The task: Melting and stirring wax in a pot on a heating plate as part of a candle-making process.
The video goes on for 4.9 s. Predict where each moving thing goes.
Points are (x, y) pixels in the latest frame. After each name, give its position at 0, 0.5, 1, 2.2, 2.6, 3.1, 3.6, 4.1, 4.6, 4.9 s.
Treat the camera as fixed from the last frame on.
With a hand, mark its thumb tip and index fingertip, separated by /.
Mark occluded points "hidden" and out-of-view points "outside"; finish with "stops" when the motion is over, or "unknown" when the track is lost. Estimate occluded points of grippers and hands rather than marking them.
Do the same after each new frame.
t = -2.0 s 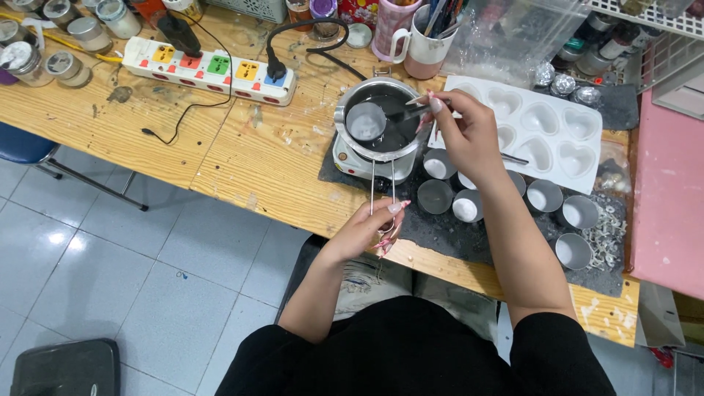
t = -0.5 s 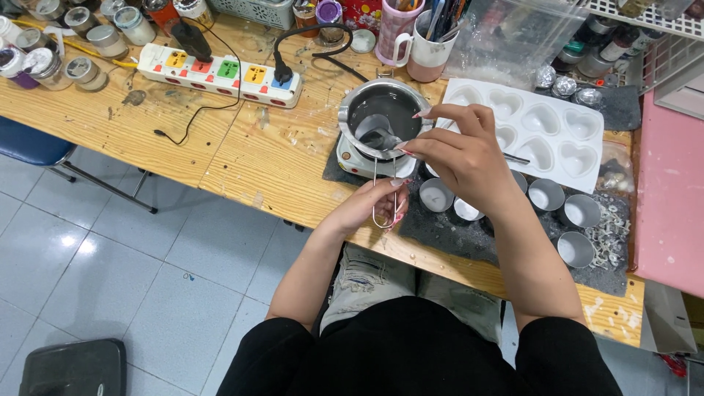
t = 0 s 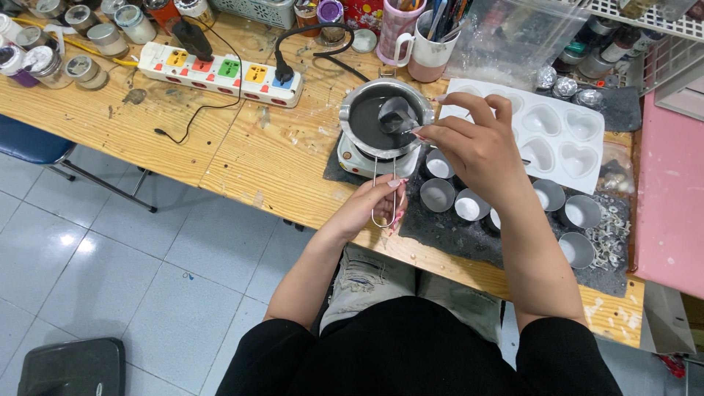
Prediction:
metal spoon: (409, 125) (404, 120) (398, 125) (404, 124) (417, 124) (413, 123) (418, 118) (418, 126) (410, 121) (421, 110)
small aluminium cup: (397, 116) (382, 116) (384, 126) (383, 116) (398, 120) (400, 117) (402, 121) (398, 126) (392, 110) (390, 117)
right hand: (431, 141)/(422, 132) (428, 141)/(419, 132) (419, 143)/(411, 134) (430, 142)/(420, 132) (436, 141)/(429, 131) (433, 139)/(427, 127) (434, 131)/(428, 120) (436, 137)/(430, 126) (432, 134)/(425, 122) (440, 120)/(437, 109)

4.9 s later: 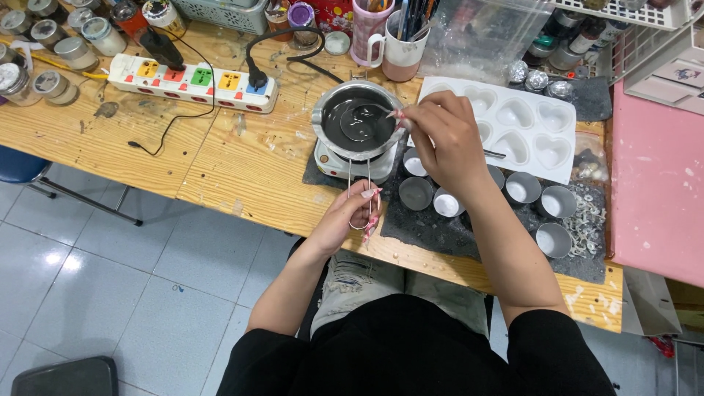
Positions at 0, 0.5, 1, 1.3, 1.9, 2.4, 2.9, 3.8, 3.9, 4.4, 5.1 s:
metal spoon: (387, 116) (398, 113) (402, 103) (406, 110) (413, 92) (404, 106) (404, 93) (399, 100) (405, 110) (382, 122) (383, 135)
right hand: (407, 125)/(403, 114) (421, 102)/(415, 104) (432, 95)/(425, 93) (429, 97)/(420, 100) (461, 79)/(445, 82) (425, 98)/(416, 98) (453, 85)/(439, 87) (437, 99)/(428, 98) (428, 107)/(423, 106) (398, 133)/(393, 126) (407, 140)/(396, 130)

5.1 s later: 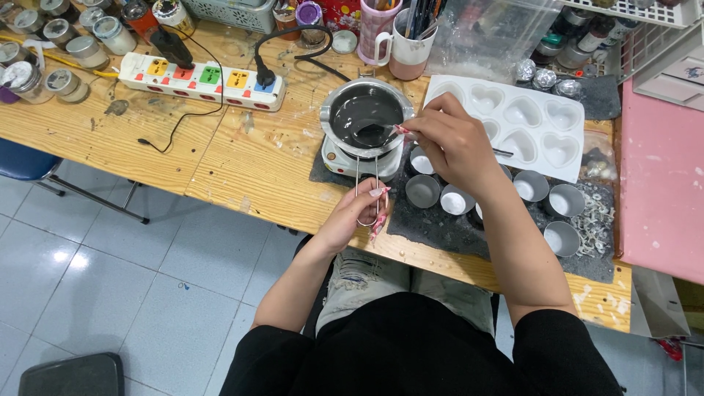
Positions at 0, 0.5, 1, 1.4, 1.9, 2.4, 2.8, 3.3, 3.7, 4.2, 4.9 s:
metal spoon: (391, 132) (383, 120) (388, 133) (387, 122) (379, 135) (382, 123) (367, 127) (390, 125) (374, 123) (396, 125) (392, 131)
small aluminium cup: (371, 133) (363, 117) (369, 133) (375, 118) (362, 132) (369, 115) (350, 124) (374, 117) (353, 117) (370, 128) (376, 132)
right hand: (414, 137)/(403, 127) (404, 137)/(394, 126) (414, 146)/(404, 134) (408, 138)/(399, 128) (406, 147)/(395, 137) (405, 140)/(394, 131) (398, 149)/(388, 137) (409, 138)/(402, 130) (401, 143)/(391, 132) (417, 134)/(409, 125) (419, 136)/(410, 126)

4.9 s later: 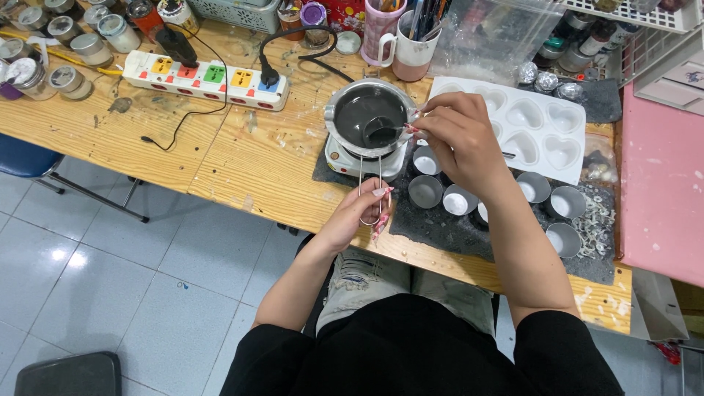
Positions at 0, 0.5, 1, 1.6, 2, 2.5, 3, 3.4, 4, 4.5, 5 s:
metal spoon: (396, 131) (392, 112) (401, 115) (406, 116) (410, 116) (416, 108) (414, 106) (406, 113) (413, 112) (417, 100) (403, 117)
small aluminium cup: (380, 132) (369, 115) (363, 129) (368, 132) (364, 133) (367, 125) (371, 125) (376, 127) (368, 130) stops
right hand: (423, 136)/(414, 125) (409, 133)/(403, 122) (420, 122)/(417, 116) (437, 98)/(426, 103) (444, 92)/(431, 100) (454, 88)/(439, 94) (446, 96)/(434, 96) (425, 113)/(422, 108) (451, 90)/(435, 98) (471, 81)/(454, 86) (420, 113)/(414, 110)

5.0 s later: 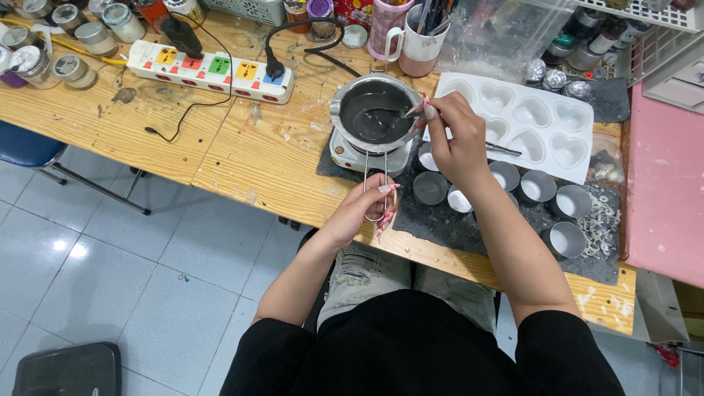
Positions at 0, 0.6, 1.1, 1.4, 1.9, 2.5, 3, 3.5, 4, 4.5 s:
metal spoon: (409, 113) (410, 115) (410, 104) (411, 99) (415, 114) (421, 104) (414, 106) (412, 104) (419, 105) (417, 106)
right hand: (427, 110)/(422, 106) (447, 92)/(431, 101) (464, 86)/(447, 91) (451, 96)/(440, 94) (441, 97)/(428, 104) (475, 80)/(456, 88) (441, 104)/(434, 103) (455, 113)/(452, 114) (453, 91)/(439, 94) (464, 95)/(453, 98)

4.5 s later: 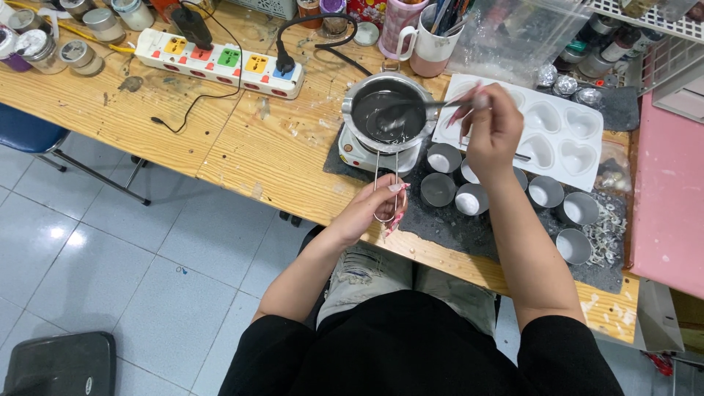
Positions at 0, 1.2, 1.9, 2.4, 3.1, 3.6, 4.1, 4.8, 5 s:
metal spoon: (429, 106) (410, 116) (405, 128) (413, 115) (426, 114) (427, 108) (432, 88) (424, 112) (425, 109)
small aluminium cup: (384, 125) (392, 113) (380, 125) (390, 115) (383, 127) (382, 119) (381, 121) (379, 121) (375, 123)
right hand: (477, 96)/(465, 99) (430, 135)/(425, 127) (428, 138)/(424, 129) (436, 120)/(433, 114) (456, 97)/(443, 104) (482, 83)/(462, 94) (479, 94)/(470, 93) (467, 88)/(450, 98) (473, 85)/(455, 96)

